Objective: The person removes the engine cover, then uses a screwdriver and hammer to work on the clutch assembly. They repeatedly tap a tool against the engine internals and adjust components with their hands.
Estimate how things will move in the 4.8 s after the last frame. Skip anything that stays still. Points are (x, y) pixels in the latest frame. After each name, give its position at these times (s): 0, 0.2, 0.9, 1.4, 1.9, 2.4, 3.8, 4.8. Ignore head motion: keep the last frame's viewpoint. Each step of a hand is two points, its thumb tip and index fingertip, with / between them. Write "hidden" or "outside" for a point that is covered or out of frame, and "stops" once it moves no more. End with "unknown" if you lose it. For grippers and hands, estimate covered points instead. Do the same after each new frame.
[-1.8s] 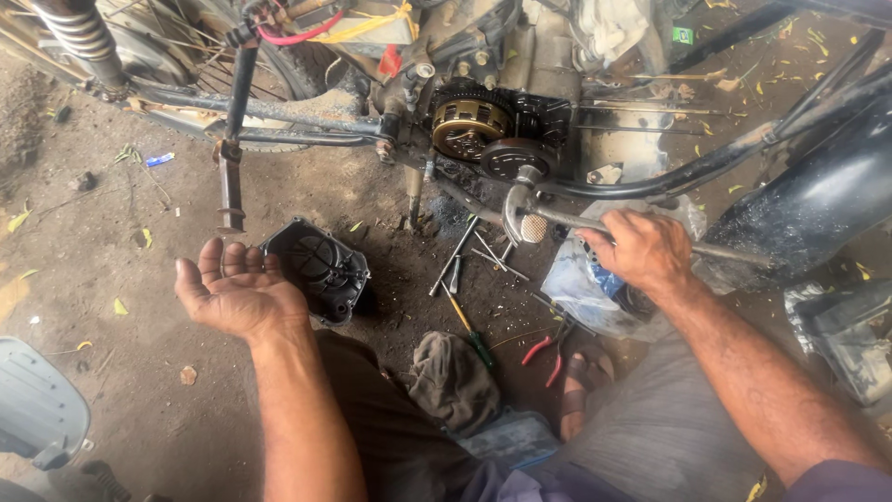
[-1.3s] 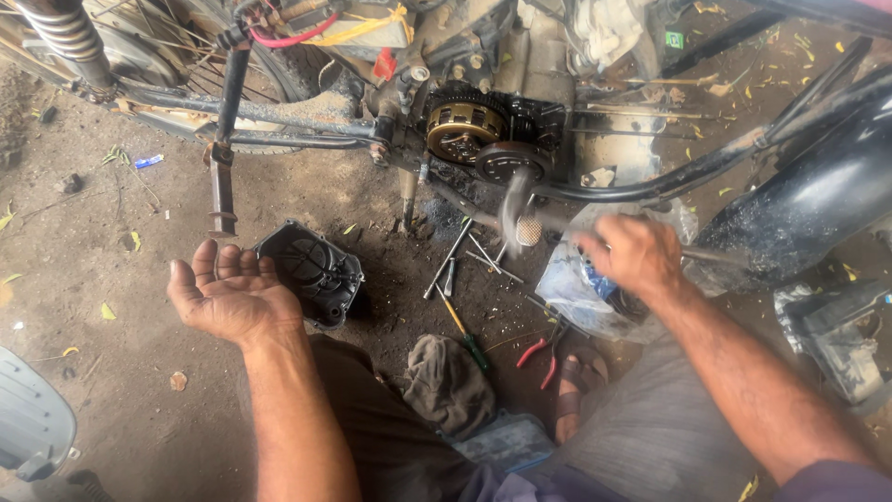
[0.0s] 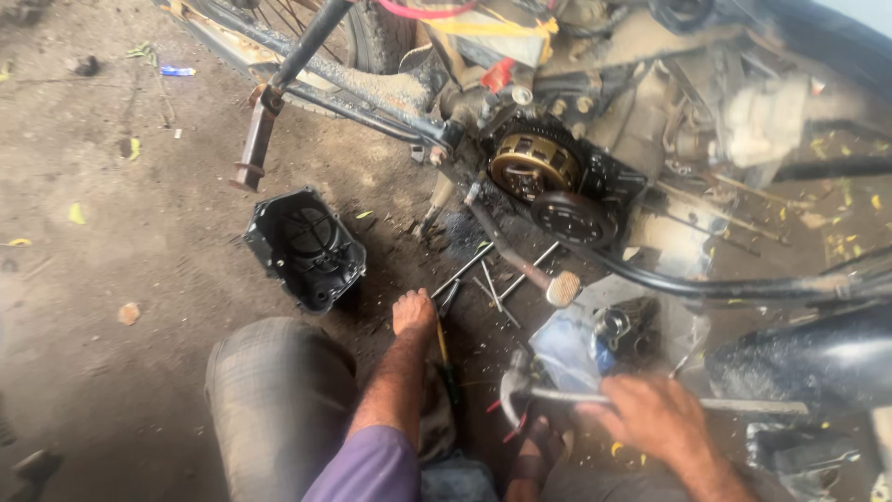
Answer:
claw hammer: (585, 399) (586, 395) (603, 405) (648, 413) (636, 397) (668, 421) outside (565, 471)
T-handle socket wrench: (460, 272) (463, 266) (477, 299) (465, 381) (539, 406) (491, 339) (492, 286) (493, 302)
left hand: (423, 302)/(422, 298) (429, 301)/(427, 295) (460, 292)/(443, 286) (420, 365)/(414, 356) (470, 361)/(451, 351) (427, 297)/(413, 290) (474, 262)/(452, 239) (473, 274)/(448, 252)
right hand: (584, 408)/(609, 393) (577, 406)/(601, 390) (594, 419)/(604, 387) (631, 424)/(656, 412) (632, 405)/(651, 399) (679, 438)/(692, 422) (581, 480)/(622, 485) (571, 454)/(598, 469)

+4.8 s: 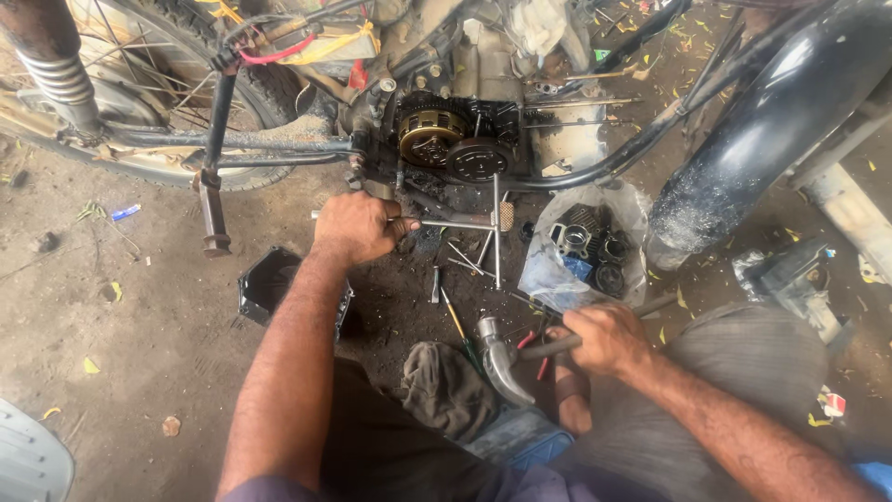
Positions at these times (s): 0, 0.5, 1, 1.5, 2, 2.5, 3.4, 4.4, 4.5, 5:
claw hammer: (555, 346) (567, 352) (572, 349) (570, 349) (574, 321) (574, 291) (546, 343) (535, 343) (540, 387) (534, 347)
T-handle socket wrench: (421, 223) (435, 225) (437, 218) (437, 218) (434, 219) (436, 212) (407, 225) stops
left hand: (418, 229)/(397, 226) (436, 232)/(413, 224) (434, 224)/(414, 221) (435, 225)/(415, 221) (433, 226)/(414, 223) (438, 219)/(419, 217) (408, 235)/(383, 228) stops
right hand: (552, 331)/(578, 333) (562, 340)/(592, 335) (568, 334)/(599, 331) (568, 334)/(598, 330) (573, 312)/(603, 313) (591, 301)/(592, 297) (551, 329)/(569, 328) (541, 331)/(566, 331) (538, 347)/(562, 343) (537, 337)/(557, 338)

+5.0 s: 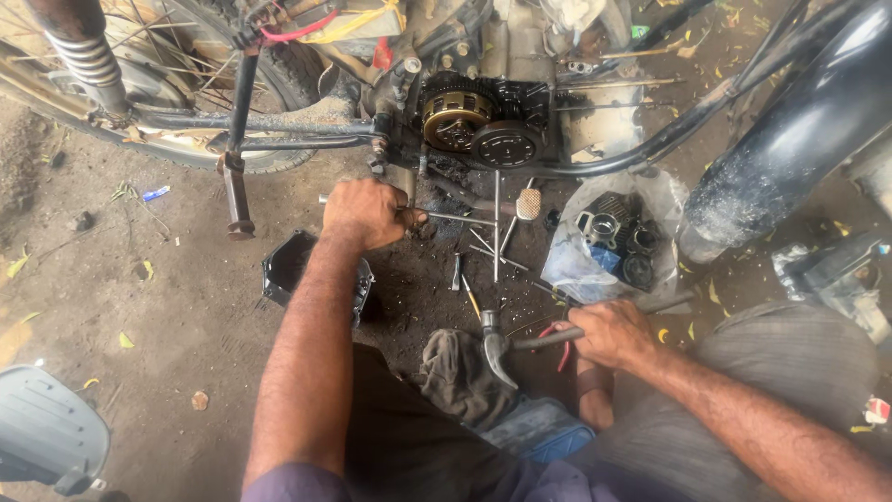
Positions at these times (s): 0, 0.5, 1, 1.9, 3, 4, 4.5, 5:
claw hammer: (555, 337) (557, 347) (559, 348) (570, 390) (554, 339) (557, 322) (570, 390) (555, 331)
T-handle socket wrench: (425, 213) (410, 200) stops
left hand: (424, 224)/(401, 213) (410, 208)/(386, 204) stops
right hand: (559, 328)/(580, 329) (557, 332)/(583, 330) (558, 326)/(591, 326) (553, 329)/(578, 329) (554, 321)/(585, 325) (564, 303)/(585, 311) (557, 326)/(582, 330) (559, 314)/(579, 318)

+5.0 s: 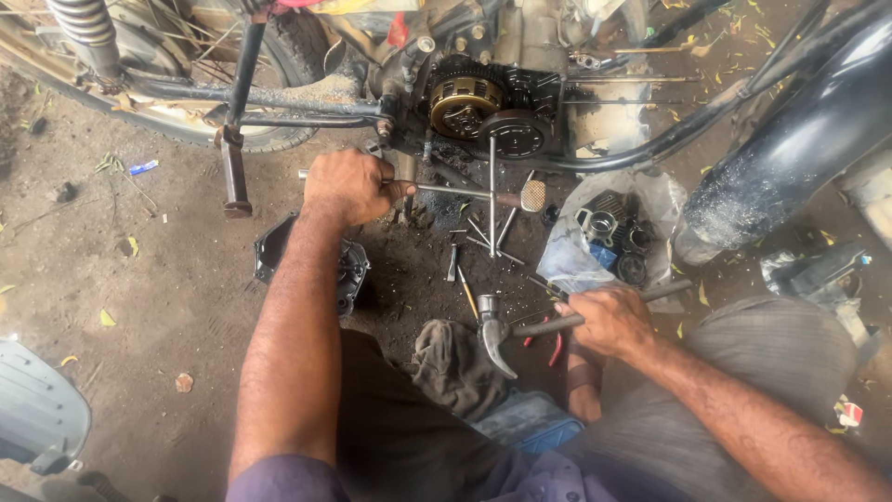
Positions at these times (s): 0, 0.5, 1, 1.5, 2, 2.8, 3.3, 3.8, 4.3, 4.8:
claw hammer: (555, 325) (558, 319) (562, 313) (563, 286) (572, 353) (563, 356) (582, 313) (569, 302) (578, 360) (577, 346)
T-handle socket wrench: (414, 185) (415, 186) (418, 185) (414, 190) (436, 186) (443, 185) (444, 183) (452, 177) (454, 193) (458, 192)
left hand: (415, 198)/(391, 188) (417, 194)/(390, 189) (418, 193)/(392, 190) (415, 201)/(388, 193) (434, 196)/(408, 197) (444, 192)/(417, 191) (444, 191)/(418, 190) (448, 193)/(427, 187) (453, 205)/(427, 198) (459, 202)/(434, 190)
right hand: (560, 308)/(578, 313) (562, 302)/(583, 310) (571, 290)/(592, 301) (572, 292)/(582, 294) (571, 343)/(573, 336) (573, 345)/(582, 342) (586, 315)/(603, 316) (573, 309)/(581, 311) (572, 340)/(597, 337) (573, 342)/(601, 335)

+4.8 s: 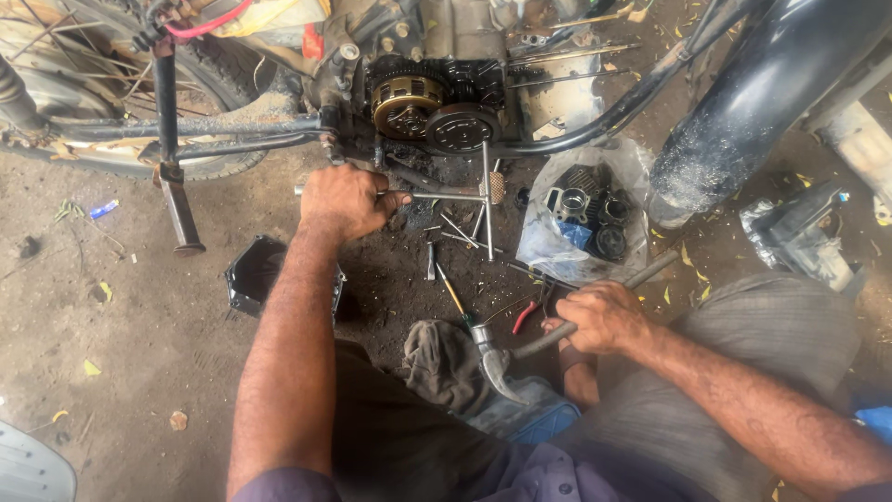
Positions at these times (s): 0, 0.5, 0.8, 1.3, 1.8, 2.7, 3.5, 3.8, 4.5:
claw hammer: (552, 336) (555, 331) (559, 337) (564, 313) (572, 383) (546, 323) (540, 316) (540, 302) (529, 332)
T-handle socket wrench: (410, 195) (411, 193) (412, 193) (413, 193) (412, 193) (388, 203) (384, 201) (379, 201) (375, 203)
left hand: (411, 206)/(386, 196) (409, 206)/(384, 196) (409, 204)/(385, 196) (410, 203)/(385, 195) (412, 202)/(386, 195) (389, 212)/(356, 212) (384, 214)/(359, 209) stops
right hand: (547, 333)/(575, 322) (551, 322)/(582, 315) (558, 317)/(591, 313) (561, 299)/(592, 300) (554, 325)/(582, 323) (545, 313)/(570, 312) (536, 305)/(561, 304) (537, 292)/(562, 293) (527, 317)/(559, 316)

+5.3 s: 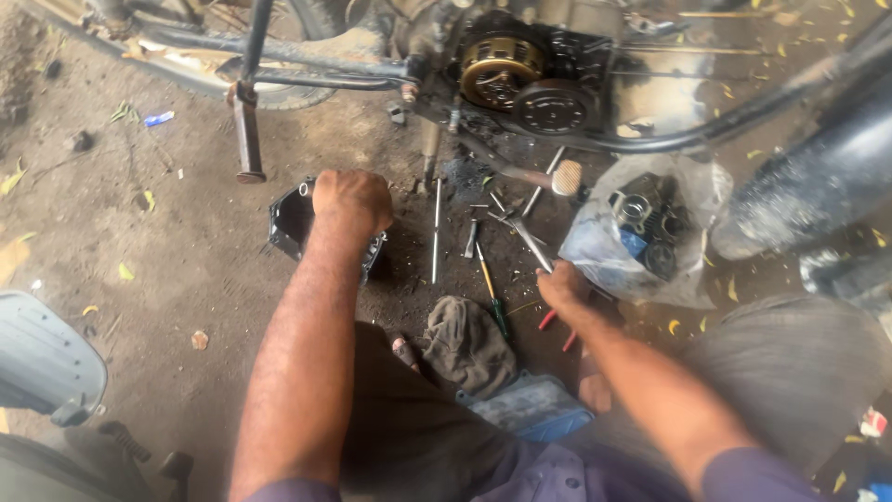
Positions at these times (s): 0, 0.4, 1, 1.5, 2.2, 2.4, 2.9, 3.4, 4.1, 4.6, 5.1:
T-handle socket wrench: (390, 216) (396, 236) (431, 225) (421, 249) stops
yellow and green screwdriver: (491, 289) (491, 289) (499, 238) (534, 213) (526, 197) (525, 199) (526, 200) (510, 225) (538, 211) (536, 209) (527, 207)
left hand: (376, 209)/(366, 217) (383, 221)/(374, 239) (439, 219)/(424, 213) (525, 166)/(531, 154) (525, 175)/(517, 159) (526, 217)/(484, 213) (542, 230)/(473, 210) (524, 238)/(497, 237) (537, 242)/(529, 237) (534, 244)/(526, 241) (529, 241)/(520, 239)
right hand: (538, 272)/(549, 271) (486, 319)/(498, 315) (504, 266)/(503, 265) (540, 236)/(537, 236) (537, 215)/(516, 227) (530, 213)/(504, 227) (528, 205)/(519, 227) (535, 226)/(521, 233) (491, 220)/(493, 219) (484, 173)/(485, 174) (495, 215)/(489, 221)

